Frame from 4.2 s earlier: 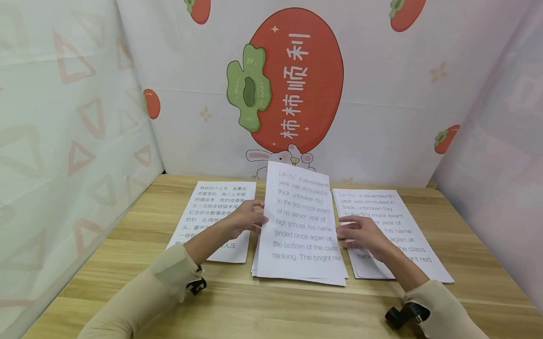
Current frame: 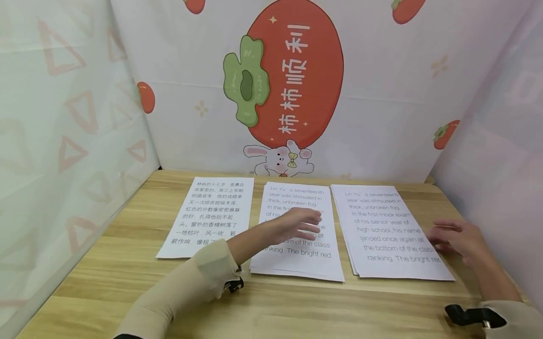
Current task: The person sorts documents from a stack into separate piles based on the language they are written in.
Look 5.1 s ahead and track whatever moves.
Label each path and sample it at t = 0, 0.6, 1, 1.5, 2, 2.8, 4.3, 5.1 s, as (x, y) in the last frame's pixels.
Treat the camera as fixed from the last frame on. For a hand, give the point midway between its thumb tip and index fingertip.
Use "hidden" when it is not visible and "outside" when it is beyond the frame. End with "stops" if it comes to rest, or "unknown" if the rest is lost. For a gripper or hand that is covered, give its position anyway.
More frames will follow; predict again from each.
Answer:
white sheet with English text: (297, 228) (297, 228) (297, 228) (297, 228) (297, 228) (297, 228) (306, 233) (312, 225)
left hand: (321, 216) (280, 208) (261, 205) (252, 206) (254, 210) (252, 209) (265, 221) (271, 215)
right hand: (433, 230) (387, 221) (359, 221) (342, 224) (342, 225) (343, 226) (336, 226) (348, 219)

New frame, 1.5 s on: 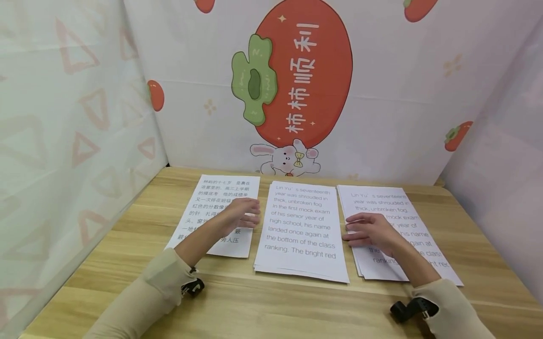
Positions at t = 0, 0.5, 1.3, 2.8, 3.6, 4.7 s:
white sheet with English text: (302, 229) (302, 229) (302, 229) (304, 227) (313, 217) (348, 213)
left hand: (258, 205) (259, 209) (257, 208) (270, 220) (276, 215) (308, 211)
right hand: (348, 225) (348, 226) (349, 227) (342, 227) (354, 220) (388, 218)

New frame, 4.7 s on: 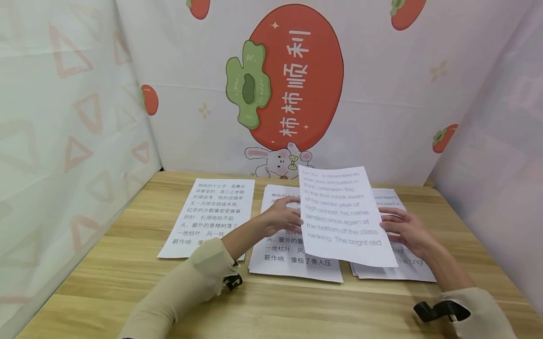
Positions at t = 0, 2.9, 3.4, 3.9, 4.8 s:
white sheet with English text: (341, 214) (383, 230) stops
left hand: (303, 212) (353, 236) (353, 237) (345, 233) (290, 211)
right hand: (380, 217) (424, 231) (427, 232) unknown

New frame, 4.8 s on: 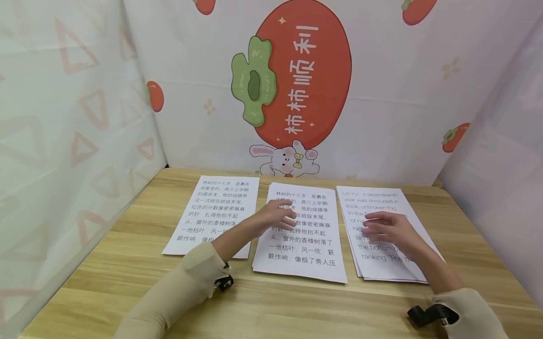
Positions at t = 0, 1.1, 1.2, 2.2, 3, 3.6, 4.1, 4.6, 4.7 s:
left hand: (295, 210) (260, 206) (260, 207) (258, 205) (258, 208) (260, 210) (270, 219) (263, 213) (260, 212)
right hand: (368, 221) (348, 222) (348, 222) (348, 224) (347, 225) (342, 225) (338, 228) (335, 223) (332, 222)

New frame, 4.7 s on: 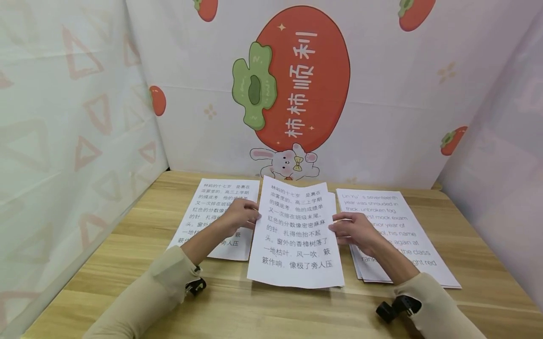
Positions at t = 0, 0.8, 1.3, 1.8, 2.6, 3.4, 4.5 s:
white sheet with Chinese text: (295, 231) (275, 221) (260, 216) (244, 213) (231, 213) (220, 215) (220, 218)
left hand: (260, 214) (239, 209) (225, 203) (211, 201) (197, 197) (185, 199) (228, 197)
right hand: (331, 224) (311, 219) (297, 213) (281, 212) (268, 213) (256, 216) (275, 211)

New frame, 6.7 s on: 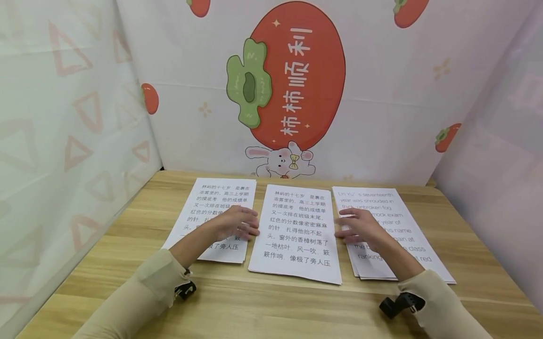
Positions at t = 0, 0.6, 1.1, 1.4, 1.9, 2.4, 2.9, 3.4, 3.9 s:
right hand: (340, 218) (346, 224) (345, 228) (346, 228) (345, 227) (343, 224) (334, 226) (334, 223) (332, 222)

